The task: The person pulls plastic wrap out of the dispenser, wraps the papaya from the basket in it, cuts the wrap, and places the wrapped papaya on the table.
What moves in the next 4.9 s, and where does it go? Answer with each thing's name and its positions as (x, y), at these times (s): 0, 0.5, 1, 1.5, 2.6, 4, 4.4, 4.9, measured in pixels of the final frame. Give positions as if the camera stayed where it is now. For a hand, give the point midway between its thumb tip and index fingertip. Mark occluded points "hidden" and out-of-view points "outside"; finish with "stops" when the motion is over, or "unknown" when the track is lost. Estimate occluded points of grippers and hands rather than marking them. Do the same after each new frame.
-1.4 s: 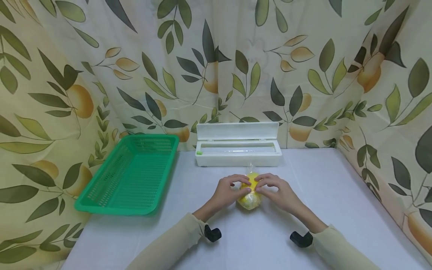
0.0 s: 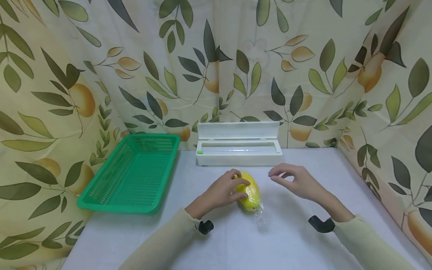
left hand: (255, 190) (250, 191) (245, 203) (251, 201) (250, 191) (252, 184) (251, 185) (249, 190)
right hand: (277, 178) (260, 202) (260, 212) (260, 201) (255, 188) (256, 182) (255, 184) (257, 189)

